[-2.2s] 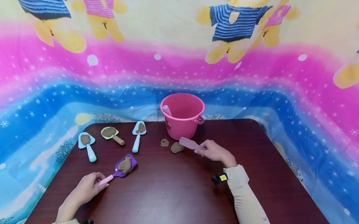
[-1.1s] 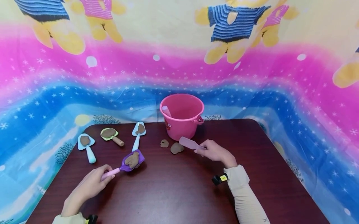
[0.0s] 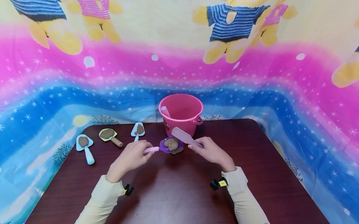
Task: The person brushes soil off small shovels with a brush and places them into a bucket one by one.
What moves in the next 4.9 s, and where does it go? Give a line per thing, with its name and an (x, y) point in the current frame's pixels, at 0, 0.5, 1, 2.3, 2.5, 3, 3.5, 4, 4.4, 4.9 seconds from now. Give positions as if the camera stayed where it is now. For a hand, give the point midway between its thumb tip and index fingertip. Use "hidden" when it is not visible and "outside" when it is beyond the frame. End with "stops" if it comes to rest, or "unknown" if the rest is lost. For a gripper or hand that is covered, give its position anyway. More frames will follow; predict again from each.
purple shovel with pink handle: (164, 147) (170, 141) (169, 137) (166, 139) (165, 139) (162, 140) (159, 141) stops
mauve cleaning brush: (186, 138) (179, 139) (178, 139) (178, 140) (178, 140) (181, 138) (182, 137) (183, 136) stops
large brown soil clump: (172, 144) (182, 134) (180, 131) (177, 131) (178, 130) (181, 130) (182, 130) (183, 130) (194, 135) (209, 141)
left hand: (155, 153) (163, 146) (164, 144) (160, 147) (159, 146) (155, 145) (151, 145) stops
right hand: (193, 151) (186, 153) (184, 153) (183, 153) (185, 153) (187, 151) (187, 150) (188, 149) stops

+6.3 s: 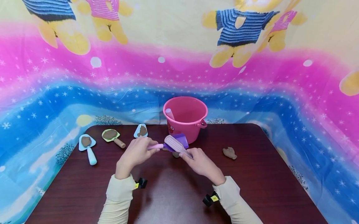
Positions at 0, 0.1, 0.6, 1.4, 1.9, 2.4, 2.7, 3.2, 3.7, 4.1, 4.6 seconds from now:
mauve cleaning brush: (178, 146) (178, 146) (182, 142) (187, 139) (191, 137) (183, 139) (177, 145) (182, 141) (188, 138) (192, 135) (194, 134)
right hand: (182, 159) (183, 159) (188, 156) (190, 151) (195, 148) (189, 153) (181, 158) (187, 155) (193, 151) (197, 148) (199, 147)

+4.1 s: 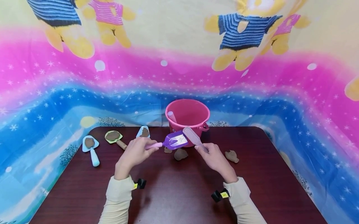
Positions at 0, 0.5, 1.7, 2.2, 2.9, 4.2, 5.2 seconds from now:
purple shovel with pink handle: (168, 143) (169, 144) (173, 146) (175, 148) (176, 145) (175, 146) (169, 142)
mauve cleaning brush: (194, 138) (196, 136) (197, 135) (195, 135) (191, 138) (186, 142) (192, 138)
left hand: (159, 148) (160, 149) (165, 155) (169, 157) (171, 154) (169, 155) (163, 152)
right hand: (198, 151) (200, 150) (201, 149) (201, 150) (195, 152) (192, 156) (197, 152)

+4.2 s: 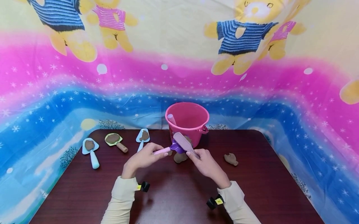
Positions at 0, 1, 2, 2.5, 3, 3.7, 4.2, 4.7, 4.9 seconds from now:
mauve cleaning brush: (185, 144) (192, 140) (182, 144) (184, 143) (187, 141) (192, 138) (196, 136) stops
small flat brown soil clump: (188, 140) hidden hidden hidden hidden (197, 155) stops
right hand: (192, 158) (196, 154) (188, 160) (190, 158) (192, 156) (197, 153) (201, 151) (205, 149) (203, 149)

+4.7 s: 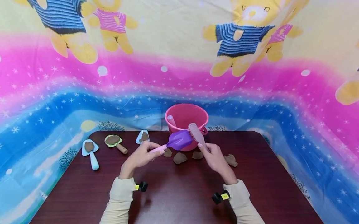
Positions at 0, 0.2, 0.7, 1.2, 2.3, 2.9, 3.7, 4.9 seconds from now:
mauve cleaning brush: (198, 136) (197, 136) (188, 140) (180, 146) (185, 142) (189, 140) (194, 137) (198, 136)
right hand: (204, 150) (203, 150) (192, 155) (186, 161) (190, 157) (194, 155) (199, 152) (204, 150)

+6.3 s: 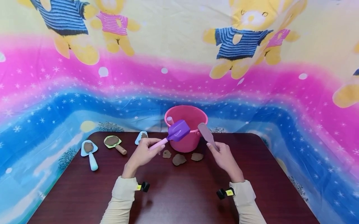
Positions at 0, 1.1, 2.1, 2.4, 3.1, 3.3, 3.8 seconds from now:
purple shovel with pink handle: (171, 136) (178, 127) (179, 125) (177, 125) (175, 124) stops
mauve cleaning brush: (208, 136) (217, 139) (216, 140) (216, 140) (217, 140) (217, 140) (219, 138)
left hand: (167, 145) (176, 134) (177, 127) (176, 125) (179, 123) (178, 123) (174, 115)
right hand: (211, 148) (220, 150) (220, 152) (221, 152) (222, 152) stops

